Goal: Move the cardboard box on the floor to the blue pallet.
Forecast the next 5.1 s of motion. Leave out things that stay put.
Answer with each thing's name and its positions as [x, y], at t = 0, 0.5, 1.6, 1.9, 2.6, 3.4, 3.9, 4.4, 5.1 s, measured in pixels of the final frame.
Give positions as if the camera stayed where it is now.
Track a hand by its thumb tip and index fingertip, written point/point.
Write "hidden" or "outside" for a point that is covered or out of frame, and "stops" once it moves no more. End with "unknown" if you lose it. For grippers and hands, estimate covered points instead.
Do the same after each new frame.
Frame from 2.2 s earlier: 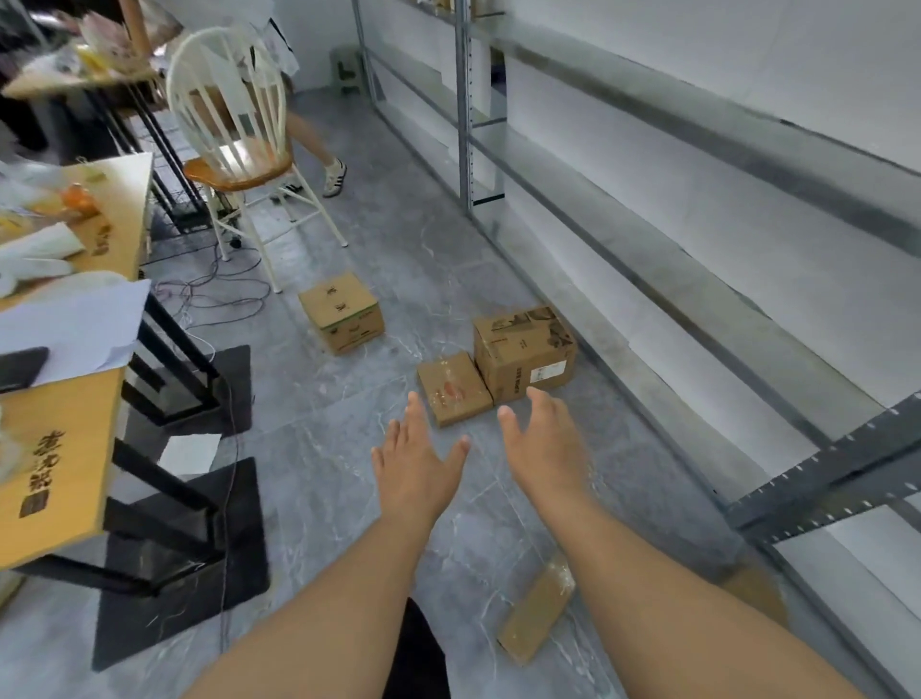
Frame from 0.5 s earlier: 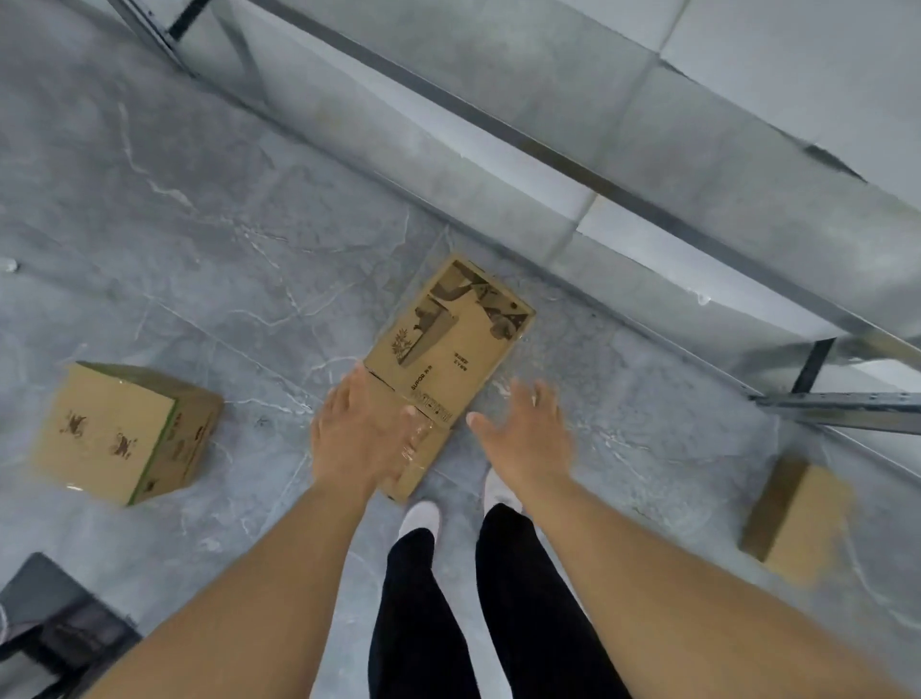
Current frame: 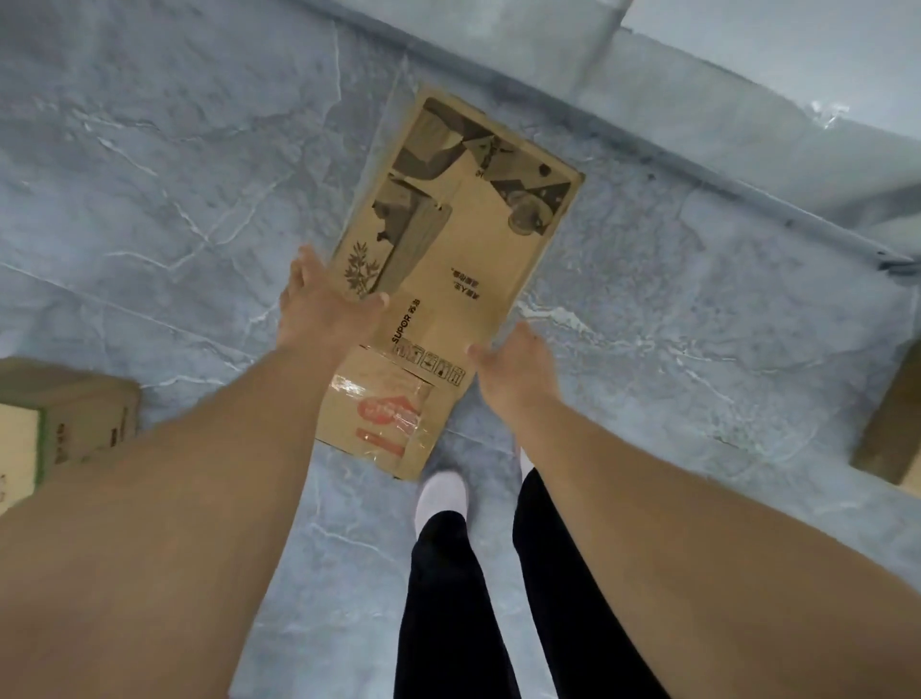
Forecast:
SUPOR printed cardboard box: [450, 238] [484, 217] outside outside hidden outside outside outside outside
left hand: [380, 291]/[297, 238] [404, 296]/[368, 263] unknown
right hand: [470, 342]/[506, 335] [514, 338]/[531, 308] unknown

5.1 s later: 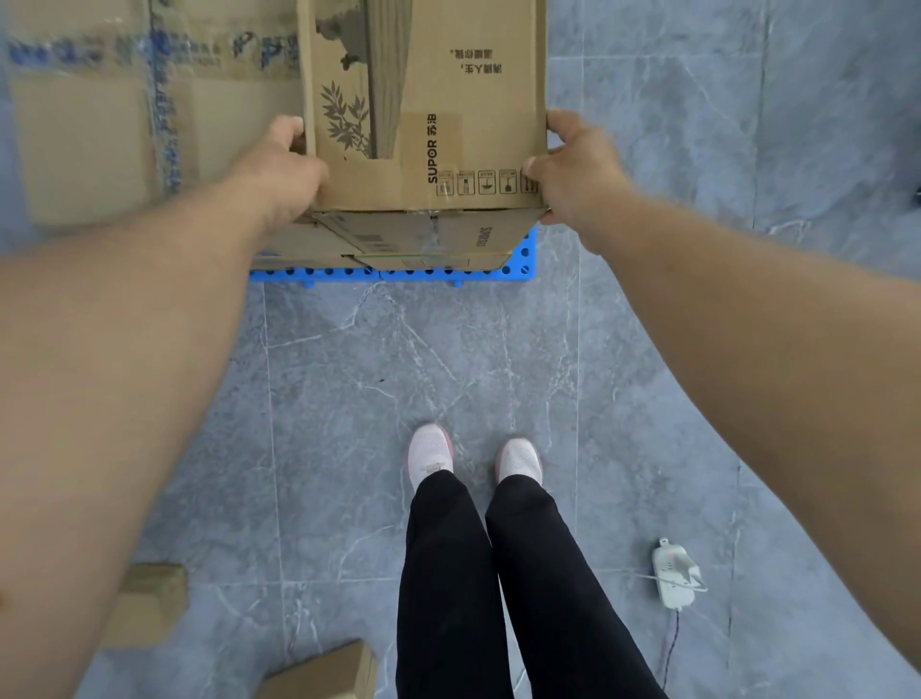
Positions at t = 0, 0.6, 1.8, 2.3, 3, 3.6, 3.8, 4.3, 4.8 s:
SUPOR printed cardboard box: [424, 108] [425, 114] [421, 69] [421, 69] hidden hidden hidden hidden hidden

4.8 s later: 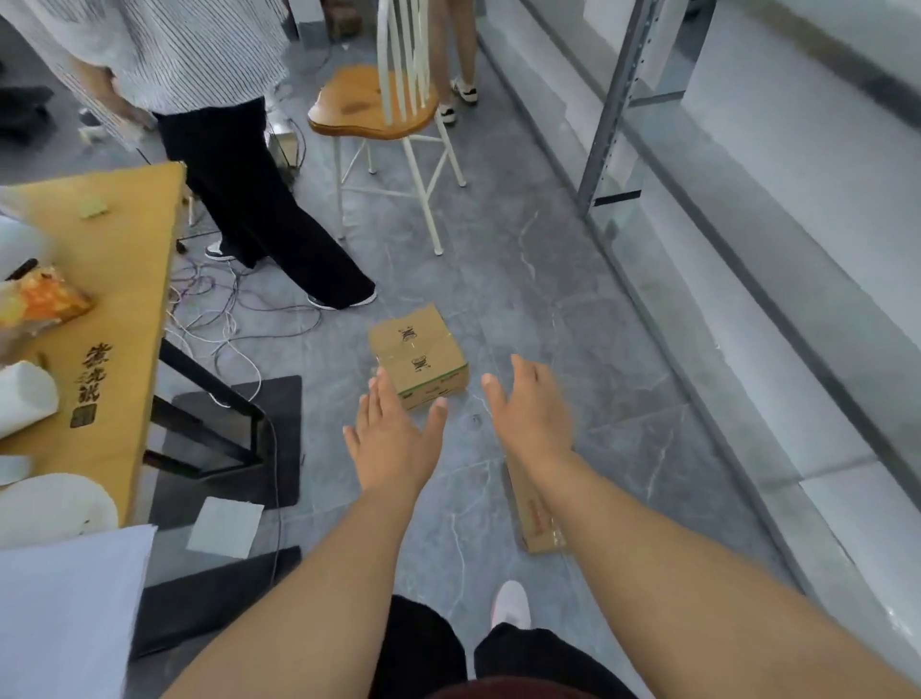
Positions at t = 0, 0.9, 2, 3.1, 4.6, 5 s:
square cardboard box with black logos and green edge: [419, 356] [419, 356] [420, 332] [597, 277] hidden hidden
left hand: [438, 398]/[375, 365] [389, 328]/[356, 322] [399, 357]/[388, 346] [516, 284]/[521, 248] unknown
right hand: [490, 374]/[517, 355] [436, 310]/[456, 309] [461, 340]/[466, 340] [628, 343]/[641, 342] unknown

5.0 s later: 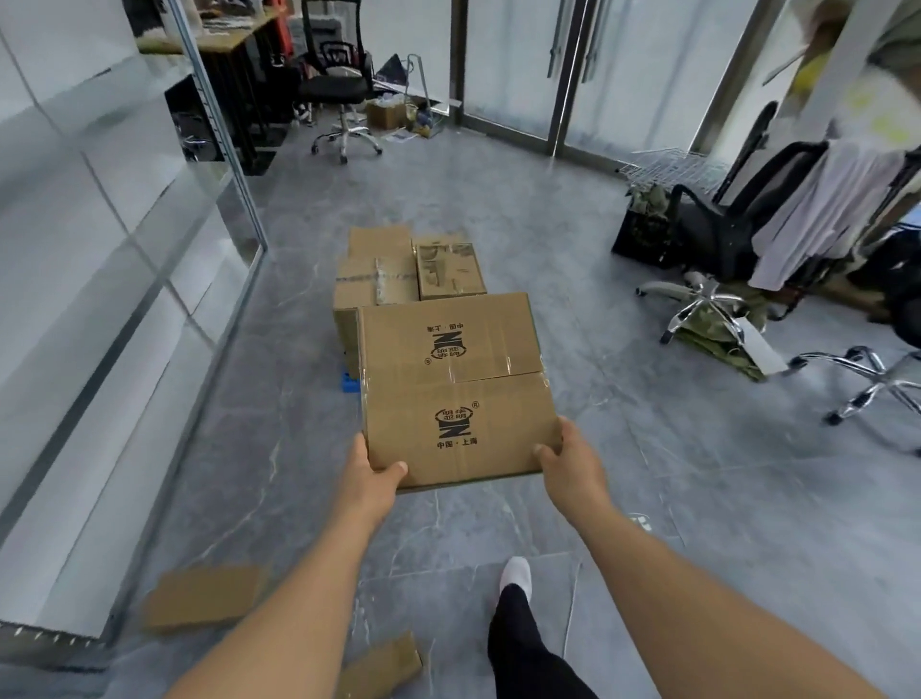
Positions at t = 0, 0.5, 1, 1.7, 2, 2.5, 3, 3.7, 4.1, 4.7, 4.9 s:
square cardboard box with black logos and green edge: [456, 389] [532, 273] [559, 210] [554, 133] [565, 123] [519, 130] [476, 162] [448, 220] [442, 237] stops
left hand: [402, 457]/[371, 429] [487, 313]/[458, 294] [524, 238]/[495, 227] [533, 161]/[510, 156] [550, 149]/[528, 147] [521, 152]/[498, 154] [490, 177]/[471, 188] [475, 232]/[461, 240] [472, 252]/[464, 258] [478, 247]/[469, 257] [479, 248]/[470, 257]
right hand: [541, 443]/[541, 426] [587, 320]/[591, 311] [604, 245]/[608, 239] [594, 155]/[596, 151] [605, 138]/[605, 134] [555, 133]/[551, 129] [505, 154]/[497, 153] [466, 206]/[456, 205] [459, 222]/[450, 223] stops

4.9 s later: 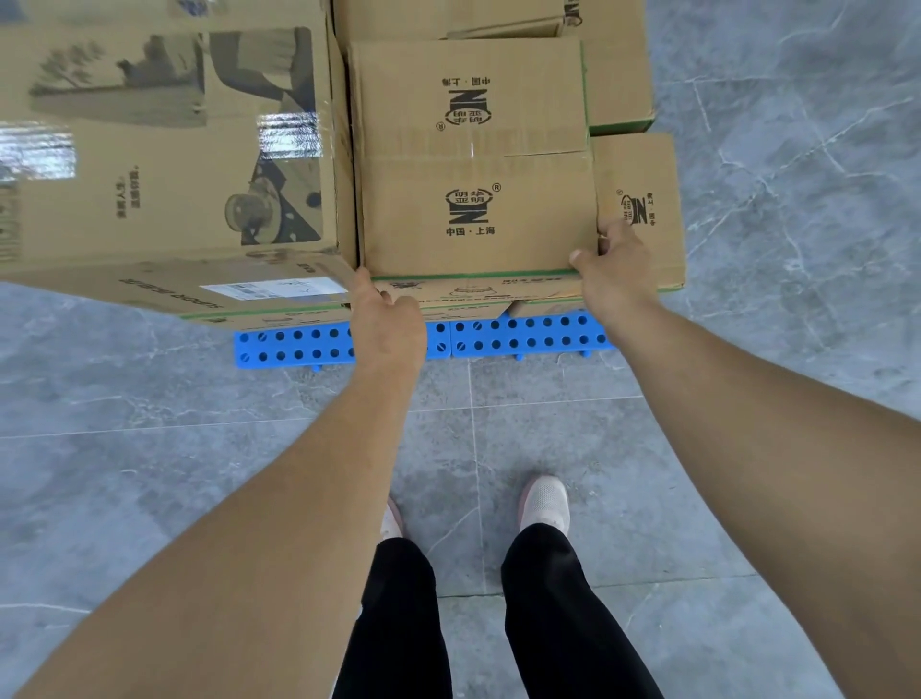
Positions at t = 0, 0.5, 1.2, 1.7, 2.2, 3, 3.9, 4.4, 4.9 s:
square cardboard box with black logos and green edge: [472, 161] [440, 147] [440, 147] [440, 147] hidden hidden hidden hidden hidden
left hand: [400, 300]/[370, 268] [351, 296]/[267, 251] unknown
right hand: [582, 247]/[593, 219] [521, 246]/[549, 169] unknown

